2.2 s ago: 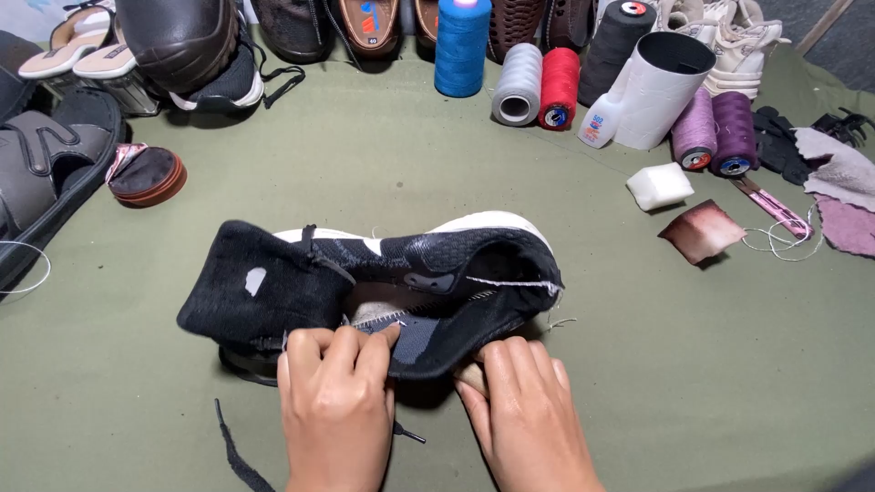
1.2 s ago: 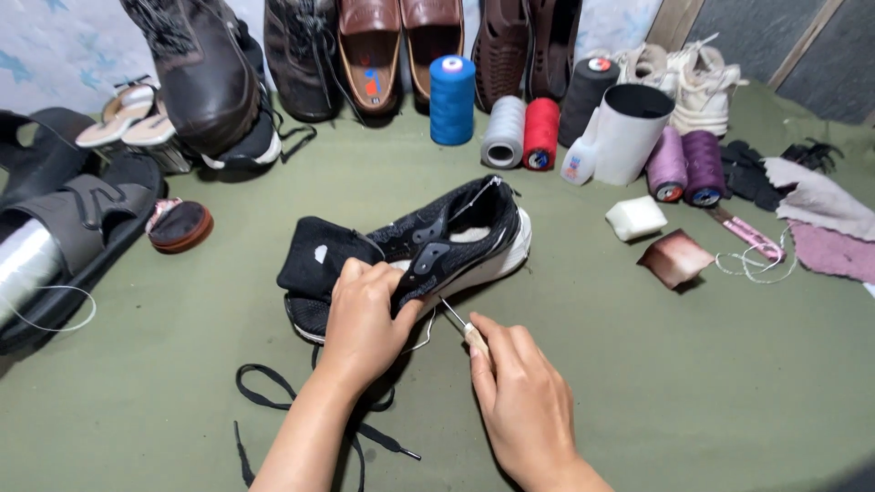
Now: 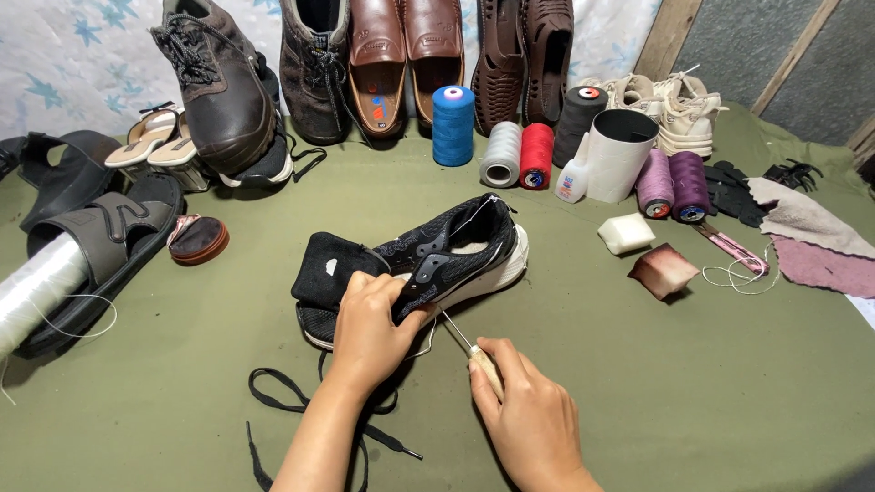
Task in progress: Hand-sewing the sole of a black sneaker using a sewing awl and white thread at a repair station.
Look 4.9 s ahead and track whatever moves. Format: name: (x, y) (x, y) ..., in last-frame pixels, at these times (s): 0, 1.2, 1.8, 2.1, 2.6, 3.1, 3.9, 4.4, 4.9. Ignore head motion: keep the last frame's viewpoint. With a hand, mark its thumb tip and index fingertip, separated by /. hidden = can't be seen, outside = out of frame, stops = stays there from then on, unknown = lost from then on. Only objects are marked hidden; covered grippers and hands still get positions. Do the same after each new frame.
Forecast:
wooden-handled sewing awl: (483, 362) (496, 377) (529, 344) (536, 332) (532, 315) (517, 318) (516, 317) (518, 317) (522, 311)
left hand: (424, 309)/(418, 294) (428, 309)/(415, 291) (414, 301)/(391, 266) (451, 350)/(428, 328) (430, 338)/(421, 346) stops
right hand: (477, 367)/(483, 354) (489, 380)/(486, 366) (513, 351)/(521, 330) (541, 339)/(542, 322) (560, 312)/(549, 305) (529, 320)/(527, 308) (527, 316)/(523, 308) (529, 317)/(526, 308) (539, 307)/(534, 302)

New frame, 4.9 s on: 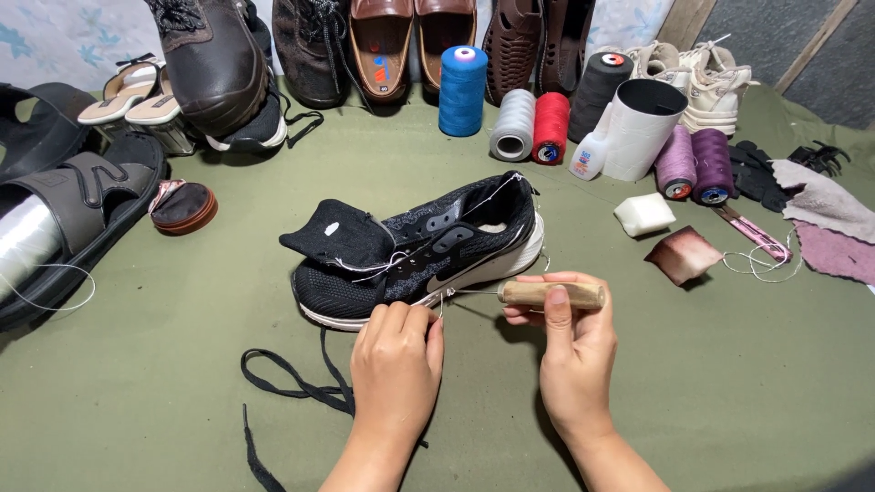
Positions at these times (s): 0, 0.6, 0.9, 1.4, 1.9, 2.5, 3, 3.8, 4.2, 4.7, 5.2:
wooden-handled sewing awl: (539, 294) (539, 296) (534, 294) (533, 292) (523, 273) (519, 298) (476, 367) (472, 365) (548, 327) (553, 300) (549, 296)
white stitching thread: (442, 303) (442, 303) (441, 302) (440, 302) (436, 301) (448, 303) (450, 302) (449, 305) (462, 303) (462, 303) (447, 298)
left hand: (433, 322)/(429, 326) (433, 322)/(429, 327) (434, 322)/(428, 327) (430, 318)/(426, 325) (425, 317)/(422, 327) (439, 323)/(436, 326) (446, 325)/(442, 326) (441, 324)/(437, 324) (440, 325)/(437, 329) (444, 327)/(441, 329) (409, 231)/(409, 231)
right hand: (558, 289)/(551, 284) (560, 292)/(552, 287) (551, 292)/(543, 284) (553, 287)/(543, 282) (547, 255)/(531, 262) (528, 290)/(531, 289) (466, 384)/(468, 354) (465, 382)/(465, 357) (531, 336)/(537, 315) (514, 344)/(524, 313) (469, 310)/(481, 287)

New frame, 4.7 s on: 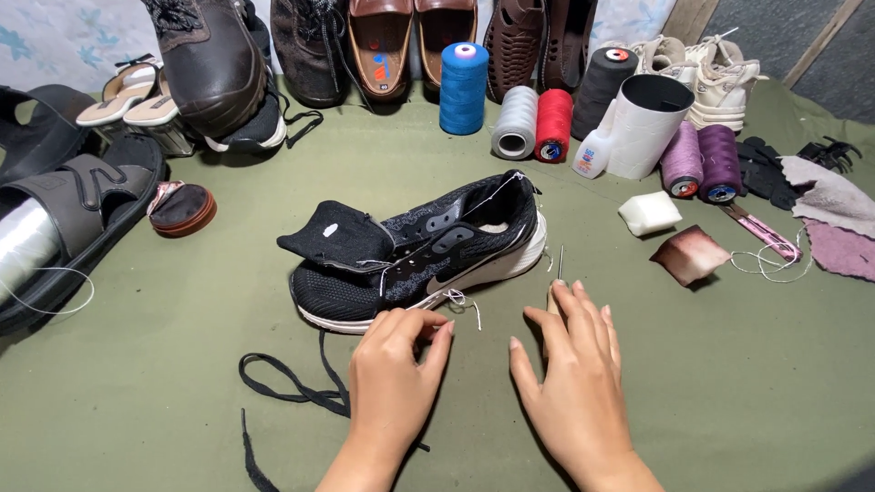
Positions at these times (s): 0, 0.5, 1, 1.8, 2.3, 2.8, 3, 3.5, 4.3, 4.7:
black sneaker with white sole: (417, 253) (417, 253) (417, 253) (417, 253) (417, 253) (417, 253) (417, 253) (417, 253) (424, 276) (425, 271)
white stitching thread: (463, 302) (448, 298) (453, 305) (453, 303) (452, 301) (453, 300) (453, 300) (456, 302) (440, 295) hidden
left hand: (445, 328)/(442, 331) (410, 231)/(410, 230) (398, 261)/(400, 261) (392, 263)/(391, 266) (399, 250)/(409, 264) (415, 243)/(418, 257) (416, 243)/(419, 254) (420, 273)/(421, 269) (417, 297)/(418, 289) (427, 299)/(429, 292)
right hand: (517, 345)/(527, 314) (471, 311)/(483, 287) (462, 311)/(471, 315) (463, 310)/(469, 316) (467, 310)/(472, 317) (468, 311)/(472, 316) (466, 310)/(472, 314) (472, 308)/(486, 256) (488, 351)/(482, 336) (484, 345)/(479, 329)

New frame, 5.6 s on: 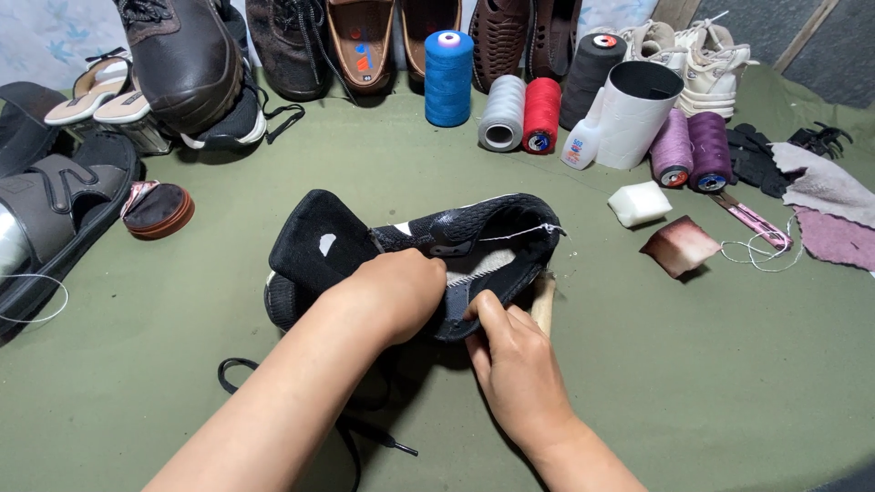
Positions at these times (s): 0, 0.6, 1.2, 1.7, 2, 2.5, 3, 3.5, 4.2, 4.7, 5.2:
black sneaker with white sole: (414, 267) (411, 260) (398, 259) stops
left hand: (412, 293)/(423, 291) (410, 293)/(421, 285) (395, 264)/(393, 274) (401, 247)/(398, 262) (399, 246)/(398, 258) (392, 255)/(396, 270) (402, 238)/(398, 253) (395, 228)/(392, 244) (392, 228)/(390, 248) (394, 231)/(389, 248) (399, 215)/(402, 228)
right hand: (477, 340)/(474, 322) (471, 331)/(470, 316) (470, 304)/(475, 261) (457, 310)/(455, 306) (465, 303)/(466, 309) (482, 294)/(477, 302) (473, 299)/(476, 308) stops

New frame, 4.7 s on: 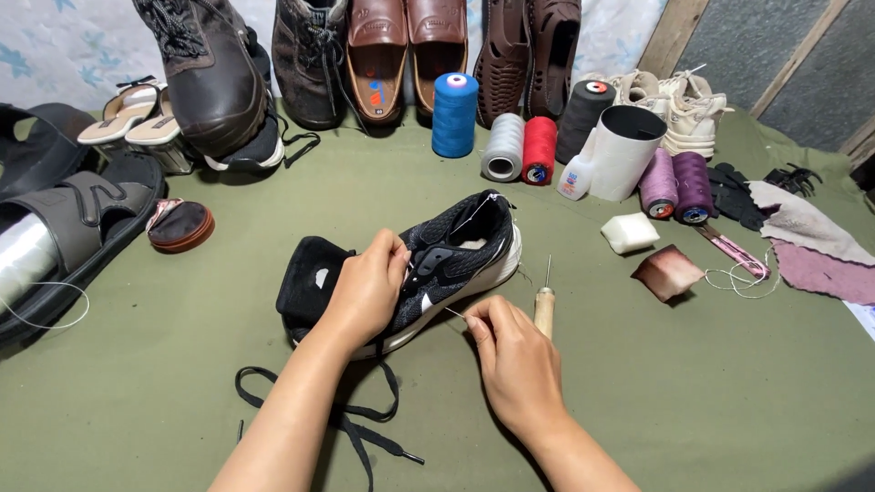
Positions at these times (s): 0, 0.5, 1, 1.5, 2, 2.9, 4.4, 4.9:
left hand: (402, 251)/(397, 267) (408, 237)/(410, 248) (337, 191)/(326, 175) (440, 298)/(415, 266) (436, 316)/(398, 289) (453, 318)/(427, 302) (444, 302)/(434, 291) (435, 292)/(426, 299)

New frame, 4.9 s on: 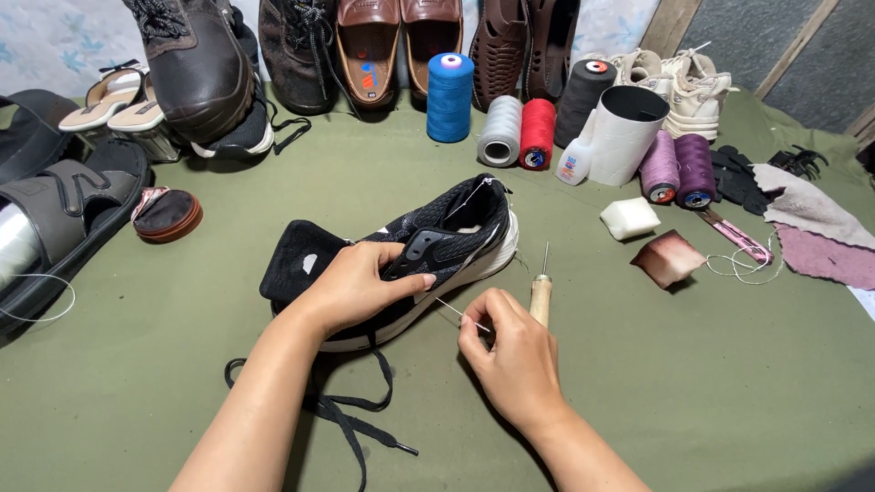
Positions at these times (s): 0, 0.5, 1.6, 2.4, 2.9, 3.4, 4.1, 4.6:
wooden-handled sewing awl: (540, 295) (540, 295) (540, 295) (544, 301) (510, 325) (486, 339) stops
left hand: (429, 281)/(420, 289) (430, 281)/(420, 287) (437, 288)/(431, 270) (431, 296)/(425, 277) (433, 296)/(428, 276) (432, 296)/(423, 280) (432, 298)/(428, 278) (433, 298)/(426, 290)
right hand: (472, 319)/(482, 333) (471, 316)/(482, 330) (470, 328)/(468, 330) (530, 301)/(567, 261) (491, 329)/(492, 291) (478, 345)/(475, 321) (474, 342)/(490, 334) (471, 339)/(485, 334)

